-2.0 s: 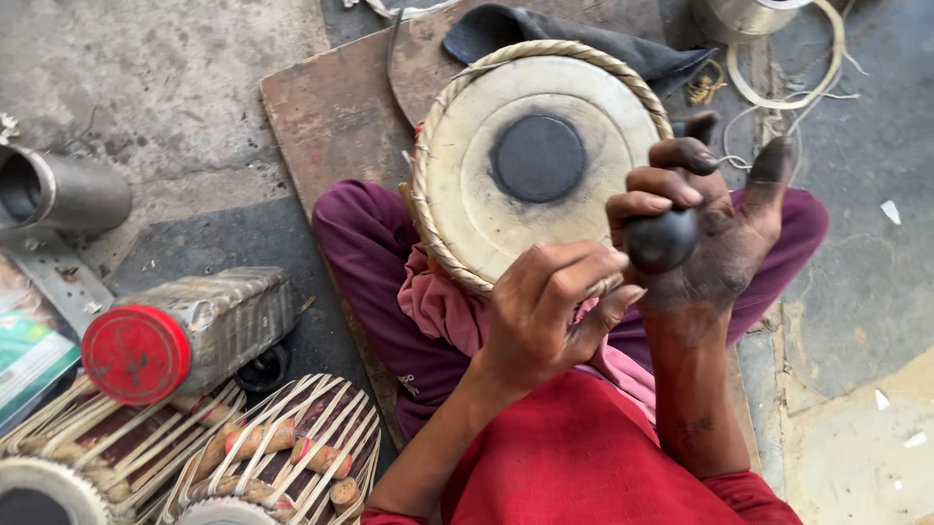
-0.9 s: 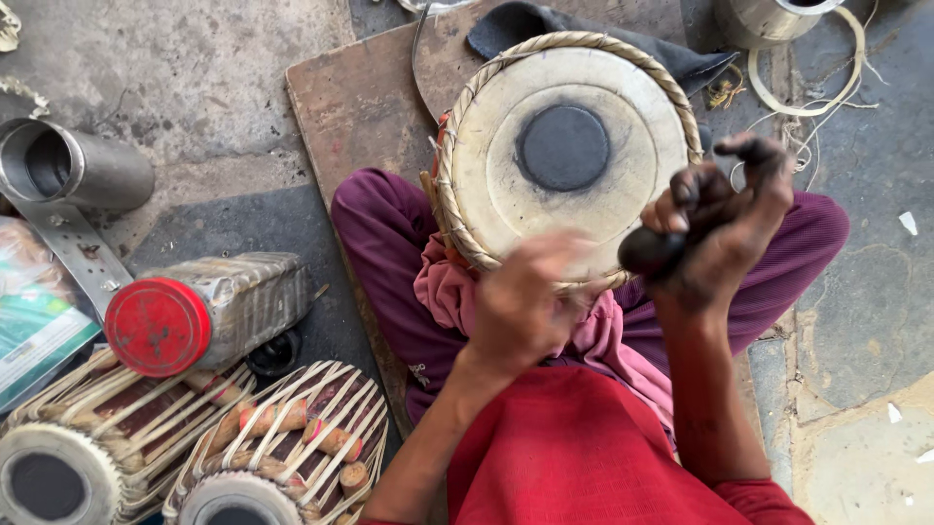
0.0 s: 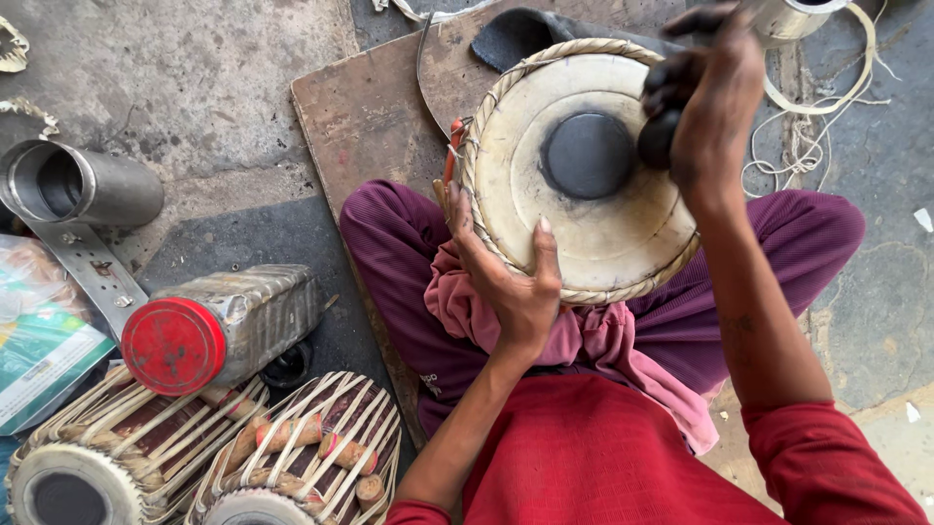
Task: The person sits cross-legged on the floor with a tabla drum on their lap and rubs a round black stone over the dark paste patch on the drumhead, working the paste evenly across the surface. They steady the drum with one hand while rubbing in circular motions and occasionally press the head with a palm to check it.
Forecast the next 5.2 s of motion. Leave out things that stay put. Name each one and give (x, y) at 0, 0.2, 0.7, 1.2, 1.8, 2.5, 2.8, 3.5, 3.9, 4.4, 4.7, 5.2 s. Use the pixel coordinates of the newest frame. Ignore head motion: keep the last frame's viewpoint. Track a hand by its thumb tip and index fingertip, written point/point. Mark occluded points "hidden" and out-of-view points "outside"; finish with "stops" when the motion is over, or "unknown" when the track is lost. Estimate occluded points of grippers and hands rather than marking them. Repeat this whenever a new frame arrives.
tabla drum with cream head and black patch: (581, 169) (606, 159) (626, 153) (593, 166) (590, 175) (606, 200) (603, 197) (593, 189) (588, 185) (560, 156) (585, 160) (592, 171)
round black polishing stone: (661, 140) (638, 145) (706, 82) (782, 69) (647, 341) hidden hidden hidden (632, 321) (673, 299) (661, 240) (609, 284)
left hand: (543, 228)/(461, 193) (562, 221)/(484, 186) (593, 208)/(528, 177) (548, 231)/(486, 202) (555, 75)/(545, 59) (599, 121)/(581, 75) (597, 124)/(578, 74) (606, 138)/(562, 65) (591, 123)/(549, 59) (506, 92)/(443, 73) (504, 143)/(440, 118) (630, 310)/(575, 252)
right hand: (738, 48)/(669, 58) (709, 40)/(659, 46) (658, 96)/(661, 68) (873, 2)/outside (669, 321)/(668, 308) (593, 341)/(609, 272) (583, 344)/(605, 263) (616, 349)/(620, 332) (635, 334)/(648, 311) (704, 300)/(681, 252) (736, 232)/(652, 197) (633, 276)/(648, 231)

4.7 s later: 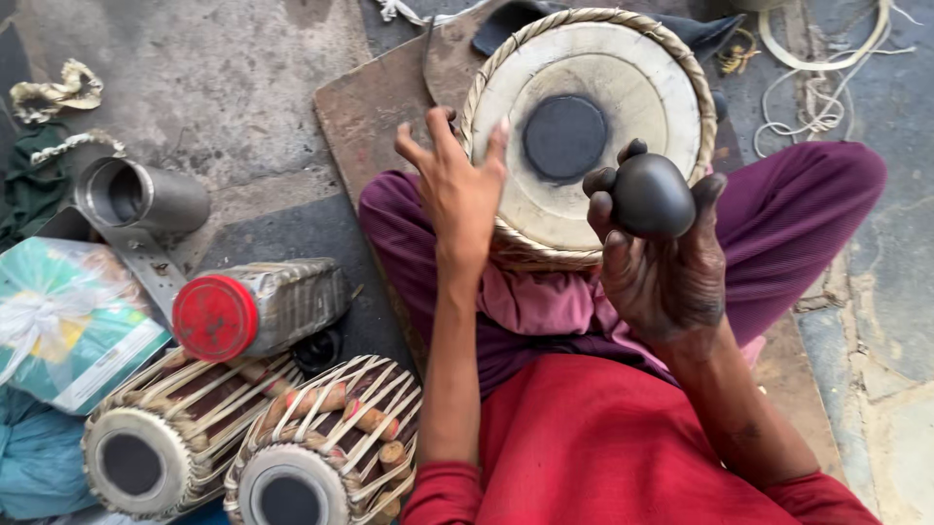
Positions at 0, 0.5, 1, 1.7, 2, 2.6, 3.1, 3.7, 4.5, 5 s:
tabla drum with cream head and black patch: (584, 137) (578, 136) (578, 136) (605, 120) (614, 99) (628, 91) (631, 90) (636, 84) (657, 73) (642, 76)
round black polishing stone: (651, 195) (602, 241) (631, 204) (652, 113) (651, 111) (649, 106) (732, 34) (673, 79) (654, 57) (625, 91)
left hand: (502, 126)/(441, 109) (618, 259)/(565, 211) (591, 262)/(543, 235) (576, 205)/(504, 173) (592, 192)/(519, 158) (601, 163)/(538, 119) (602, 161)/(547, 115) (618, 160)/(560, 109) (643, 152)/(591, 101) (629, 166)/(581, 131)
right hand: (724, 179)/(638, 154) (625, 232)/(640, 190) (707, 100)/(648, 119) (629, 100)/(632, 81) (647, 77)/(647, 77) (677, 31)/(673, 30) outside (660, 45)/(670, 24) outside outside

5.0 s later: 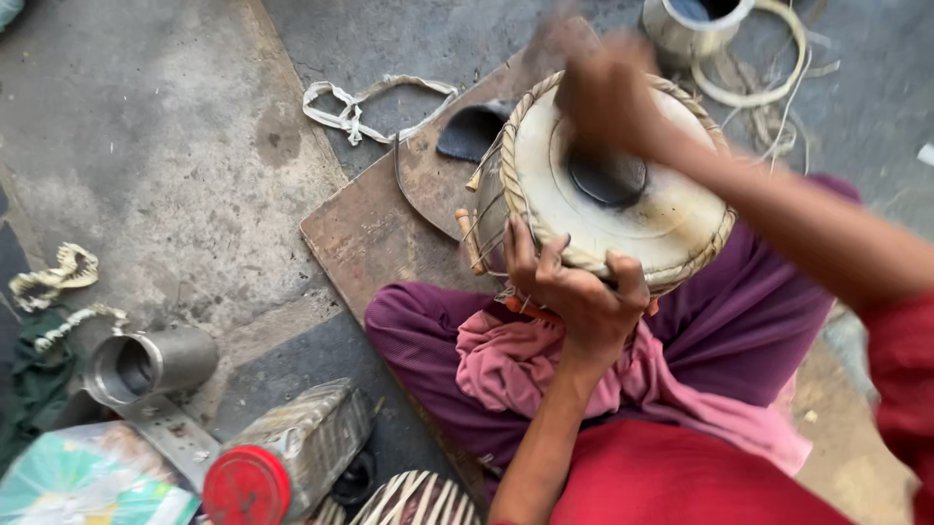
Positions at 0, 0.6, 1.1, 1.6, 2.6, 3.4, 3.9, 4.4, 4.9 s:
tabla drum with cream head and black patch: (607, 181) (630, 171) (609, 180) (619, 169) (612, 175) (614, 169) (610, 164) (609, 165) (573, 204)
round black polishing stone: (587, 155) hidden hidden hidden hidden hidden hidden (598, 138) (609, 126)
left hand: (615, 248)/(562, 229) (653, 265)/(589, 254) (625, 254)/(576, 241) (634, 246)/(577, 240) (637, 246)/(588, 240) (636, 237)/(608, 241) (645, 224)/(607, 231) (634, 231)/(592, 227) (536, 292)/(464, 271)
right hand: (604, 51)/(610, 46) (569, 165)/(572, 160) (584, 59)/(593, 56) (562, 136)/(566, 126) (561, 92)/(571, 79) (553, 38)/(567, 27) (537, 66)/(540, 52) (579, 38)/(586, 22) (595, 16)/(583, 65)

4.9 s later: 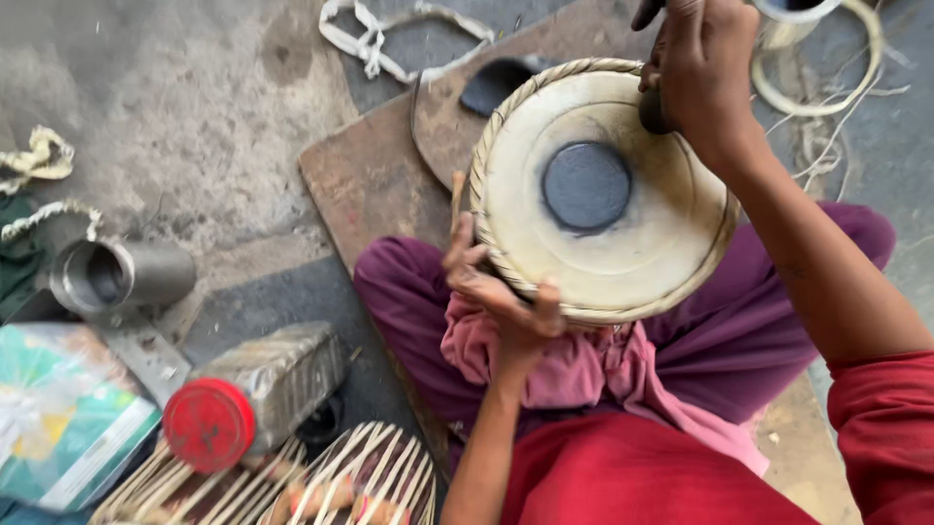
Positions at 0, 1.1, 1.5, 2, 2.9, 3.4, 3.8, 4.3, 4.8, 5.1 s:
tabla drum with cream head and black patch: (601, 190) (565, 217) (565, 217) (565, 217) (560, 212) (566, 206) (561, 202) (565, 205) (558, 191) (562, 199)
round black polishing stone: (657, 111) (635, 203) (631, 202) (626, 196) (524, 206) hidden hidden hidden hidden hidden
left hand: (543, 275)/(473, 239) (401, 366)/(412, 367) (412, 336)/(402, 341) (407, 319)/(397, 320) (496, 66)/(490, 47) (517, 66)/(510, 56) (517, 60)/(509, 53) (524, 70)/(525, 73) (530, 60)/(529, 64) (530, 56)/(529, 60)
right hand: outside/(644, 35) (681, 91)/(637, 125) (673, 95)/(631, 127) (669, 94)/(633, 124) (503, 185)/(498, 158) (527, 148)/(538, 141) (532, 116)/(537, 118) (478, 252)/(489, 241) (457, 281)/(459, 266) (483, 157)/(493, 136)

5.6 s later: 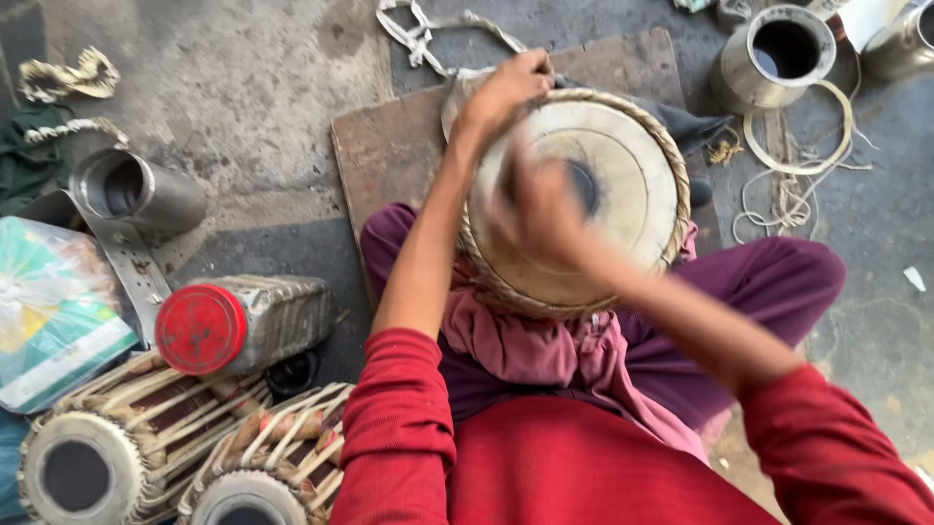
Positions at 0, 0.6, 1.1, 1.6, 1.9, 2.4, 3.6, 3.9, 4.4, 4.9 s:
tabla drum with cream head and black patch: (575, 201) (572, 209) (575, 202) (577, 202) (577, 204) (572, 205) (611, 171) (628, 156) (628, 169) (638, 174)
left hand: (552, 80)/(554, 75) (480, 106)/(495, 113) (482, 144)/(495, 123) (483, 141)/(484, 114) (487, 152)/(496, 116) (489, 167)/(475, 129) (517, 149)/(496, 117) (542, 131)/(514, 108) (541, 143)/(512, 110) (559, 161)/(518, 127)
right hand: (498, 197)/(506, 152) (486, 221)/(480, 186) (457, 226)/(459, 186) (446, 204)/(464, 148) (453, 198)/(466, 151) (503, 69)/(496, 51) (558, 69)/(578, 52) (561, 73)/(575, 45) (626, 103)/(653, 65) (660, 61)/(658, 61)

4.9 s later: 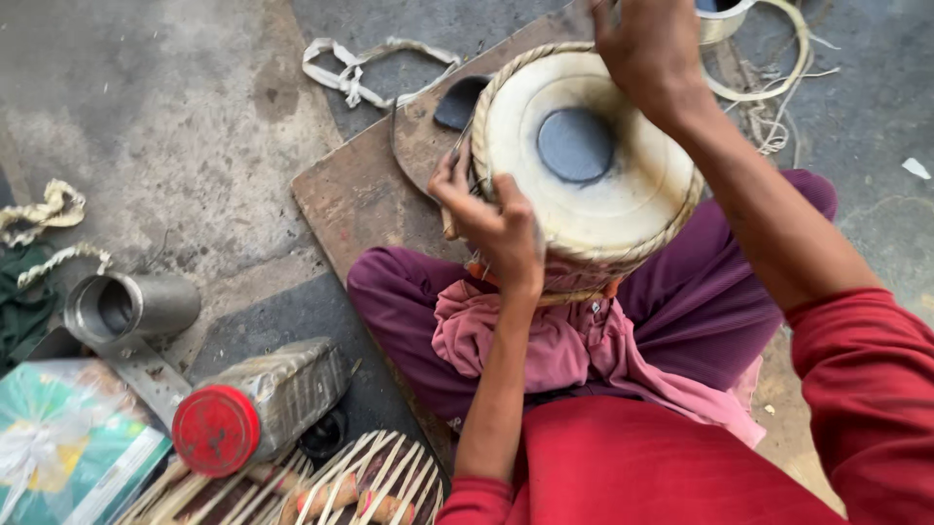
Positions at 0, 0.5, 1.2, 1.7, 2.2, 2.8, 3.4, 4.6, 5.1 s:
tabla drum with cream head and black patch: (587, 160) (580, 162) (590, 160) (582, 163) (553, 203) (541, 211) (541, 211) (472, 193) (498, 198)
round black polishing stone: hidden (577, 168) hidden hidden hidden (522, 218) (576, 147) hidden hidden
left hand: (508, 168)/(459, 145) (492, 188)/(448, 172) (511, 177)/(471, 154) (506, 191)/(456, 164) (465, 249)/(429, 235) (570, 227)/(500, 187) (591, 178)/(551, 117) (428, 93)/(416, 77) (451, 87)/(443, 81)
right hand: (583, 34)/(581, 34) (539, 68)/(552, 68) (591, 76)/(593, 91) (607, 52)/(598, 65) (563, 109)/(566, 101) (478, 153)/(458, 121) (580, 52)/(561, 37) (577, 153)/(571, 129) (605, 155)/(590, 136)

